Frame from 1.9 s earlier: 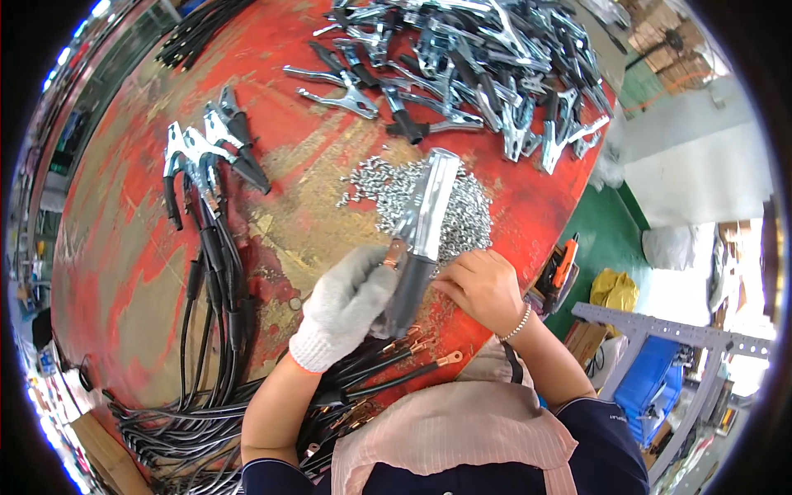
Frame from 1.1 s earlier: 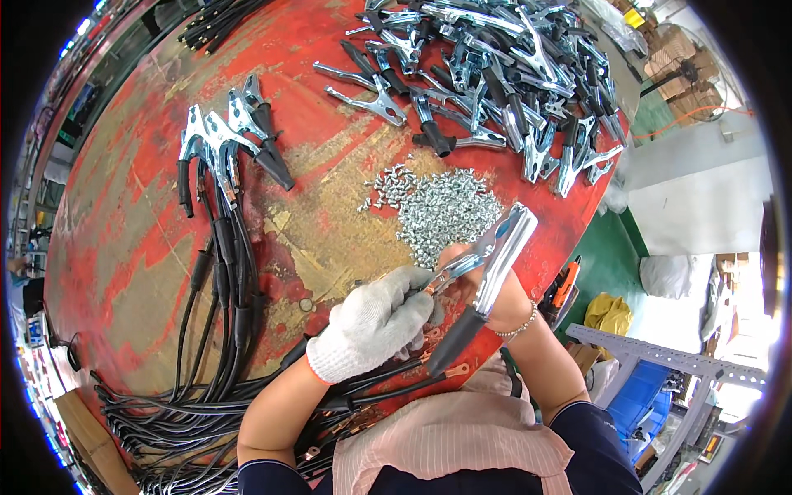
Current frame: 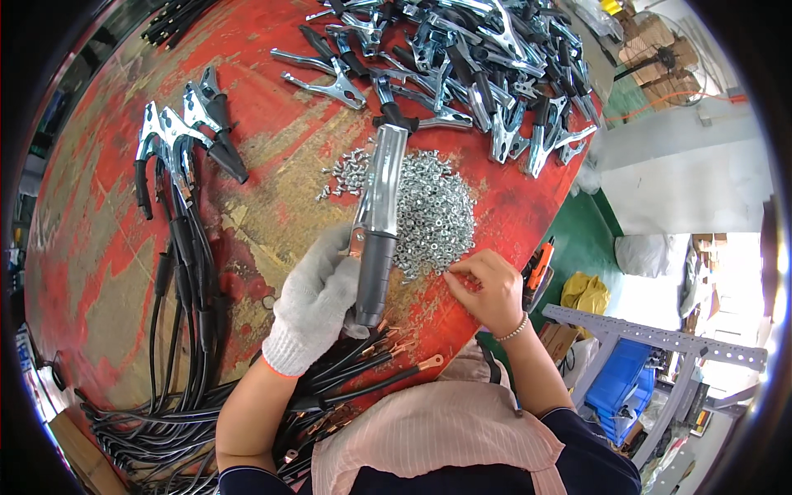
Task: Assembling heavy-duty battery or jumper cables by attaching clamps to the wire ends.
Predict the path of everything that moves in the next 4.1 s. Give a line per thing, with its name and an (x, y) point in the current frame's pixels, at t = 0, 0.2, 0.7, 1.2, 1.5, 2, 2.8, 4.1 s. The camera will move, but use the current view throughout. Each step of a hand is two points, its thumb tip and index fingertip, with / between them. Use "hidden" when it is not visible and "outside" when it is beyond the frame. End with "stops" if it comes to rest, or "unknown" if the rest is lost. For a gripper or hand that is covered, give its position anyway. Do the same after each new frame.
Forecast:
metal clamp with black grip: (381, 210) (404, 215) (417, 215) (417, 214) (418, 214) (420, 214) (420, 214) (414, 212)
left hand: (356, 259)/(365, 236) (362, 264)/(373, 241) stops
right hand: (452, 276)/(459, 271) (445, 274)/(449, 264) (385, 253)/(390, 240) (384, 251)/(384, 238) (385, 253)/(382, 236) (385, 252)/(383, 238) (381, 255)/(383, 237) (395, 265)/(394, 249)

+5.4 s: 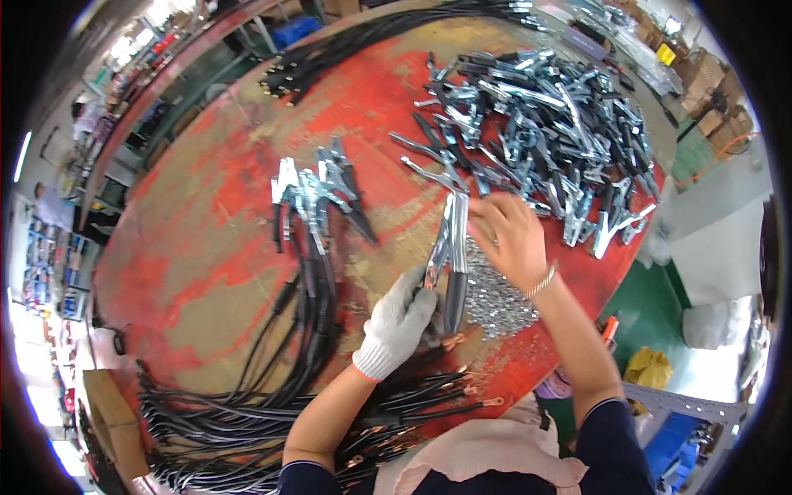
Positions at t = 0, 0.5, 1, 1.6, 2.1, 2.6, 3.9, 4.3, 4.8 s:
metal clamp with black grip: (453, 247) (304, 205) stops
metal clamp with black grip: (447, 176) (432, 171) (420, 196) (556, 309) (558, 340) (551, 326) (510, 351) stops
black cable with copper lug: (427, 282) (333, 300) stops
black cable with copper lug: hidden (414, 342) (428, 324) (397, 304) (430, 332) (443, 352) (448, 353) stops
left hand: (423, 293)/(422, 270) (318, 274)/(302, 260) (420, 336)/(405, 330) (402, 313)/(394, 313) (432, 342)/(434, 340) (447, 363)/(442, 355) (450, 359)/(449, 353) stops
right hand: (470, 230)/(469, 213) (442, 169)/(443, 168) (433, 205)/(425, 189) (546, 319)/(536, 296) (567, 347)/(557, 321) (573, 326)/(544, 306) (516, 359)/(521, 332) (521, 356)/(518, 325) (518, 356)/(515, 329)

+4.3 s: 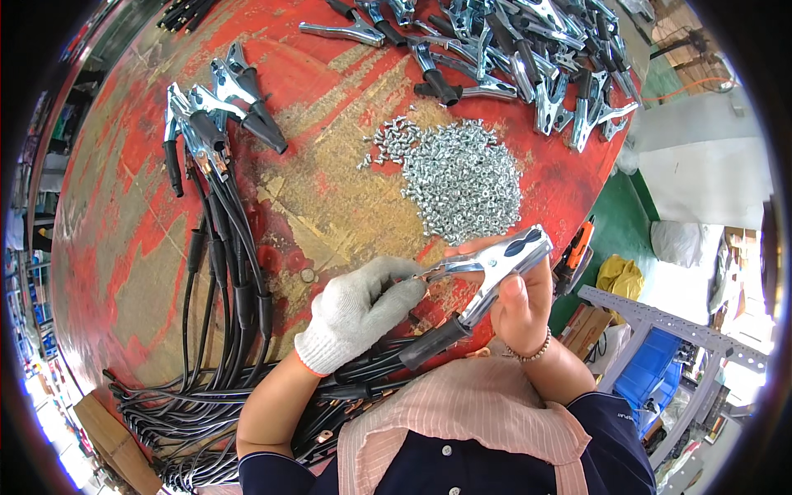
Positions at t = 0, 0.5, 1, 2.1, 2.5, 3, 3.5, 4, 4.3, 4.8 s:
metal clamp with black grip: (495, 270) (493, 270) (368, 170) (492, 250) (387, 190) (410, 210) (447, 219) (463, 209) stops
black cable with copper lug: (408, 278) (413, 275) (320, 355) (333, 352) (338, 351) (339, 351) (398, 250) (398, 249) (399, 249) hidden
left hand: (413, 289)/(411, 278) (409, 284)/(413, 274) (359, 218)/(374, 219) (407, 273)/(414, 239) (377, 236)/(395, 231) (387, 239)/(401, 236) (397, 255)/(409, 234) (402, 258)/(414, 234) (400, 258)/(409, 234) (403, 249)/(411, 229)
right hand: (511, 282)/(499, 236) (508, 281)/(495, 240) (440, 223)/(438, 206) (466, 257)/(452, 240) (511, 245)/(513, 235) (504, 248)/(511, 240) (505, 248)/(512, 240) (422, 244)/(427, 228) (417, 244)/(424, 228) (417, 239)/(422, 228)

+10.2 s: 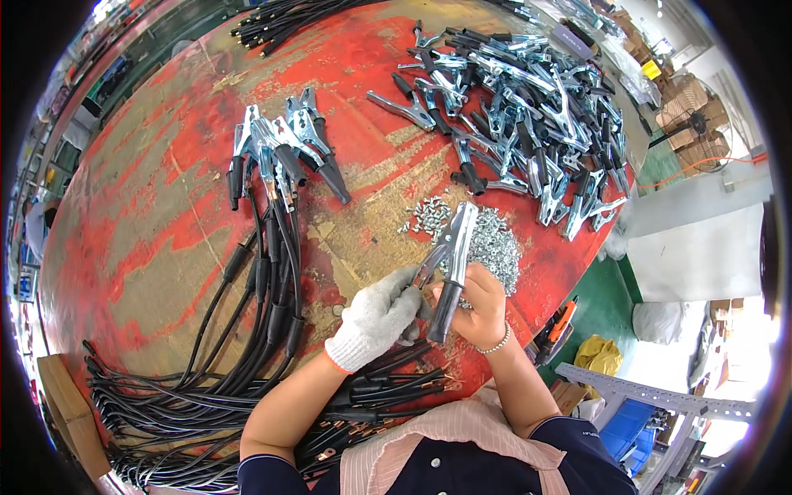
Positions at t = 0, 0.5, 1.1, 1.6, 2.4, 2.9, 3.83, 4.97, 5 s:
metal clamp with black grip: (454, 257) (452, 258) (260, 173) (267, 170) stops
metal clamp with black grip: (579, 213) (579, 213) (579, 213) (591, 213) (582, 263) (532, 298) (532, 327) (449, 272) (452, 271)
black cable with copper lug: (412, 286) (412, 285) (279, 264) (282, 245) stops
black cable with copper lug: hidden hidden (419, 349) (419, 349) (370, 273) (413, 282) (449, 330) (431, 284) (432, 283)
left hand: (412, 293)/(418, 275) (412, 296)/(419, 279) (258, 221)/(256, 209) (366, 331)/(354, 314) (365, 281)/(364, 285) (406, 296)/(405, 298) (443, 342)/(426, 341) (421, 296)/(429, 292) (421, 296)/(429, 292)
right hand: (434, 293)/(435, 281) (432, 299)/(433, 283) (548, 247)/(560, 228) (582, 217)/(583, 216) (588, 287)/(575, 269) (556, 289)/(528, 277) (540, 345)/(520, 308) (510, 237)/(508, 231) (511, 236)/(509, 230)

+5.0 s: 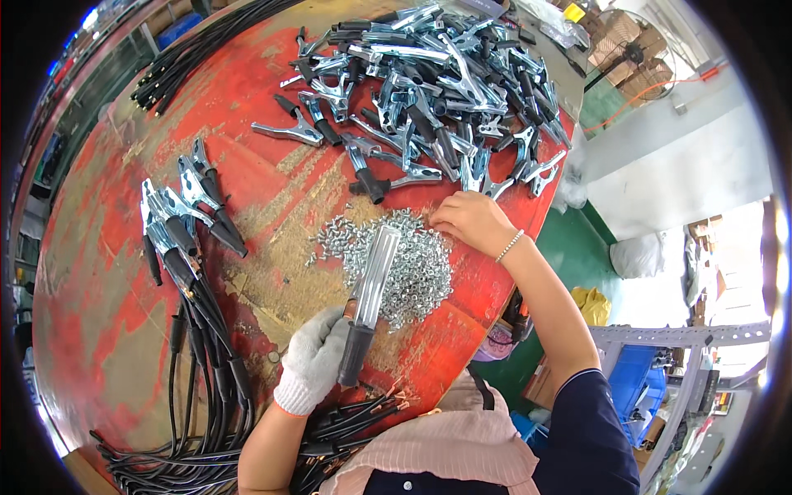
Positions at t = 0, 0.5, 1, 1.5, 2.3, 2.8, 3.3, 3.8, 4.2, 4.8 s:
metal clamp with black grip: (371, 292) (427, 310) (436, 321) (444, 329) (389, 291) (399, 290) stops
black cable with copper lug: (349, 312) (372, 335) (380, 341) (370, 335) (355, 326) stops
left hand: (345, 326)/(355, 318) (372, 344)/(376, 332) (381, 352)/(384, 340) (375, 351)/(378, 318) (360, 331)/(366, 305) stops
right hand: (439, 230)/(435, 224) (392, 303)/(389, 296) (399, 326)/(393, 323) (429, 337)/(417, 324) (430, 307)/(433, 297) (380, 318)/(377, 308) (375, 318)/(372, 307) (379, 322)/(373, 311) (375, 318)/(372, 307) (380, 325)/(379, 312)

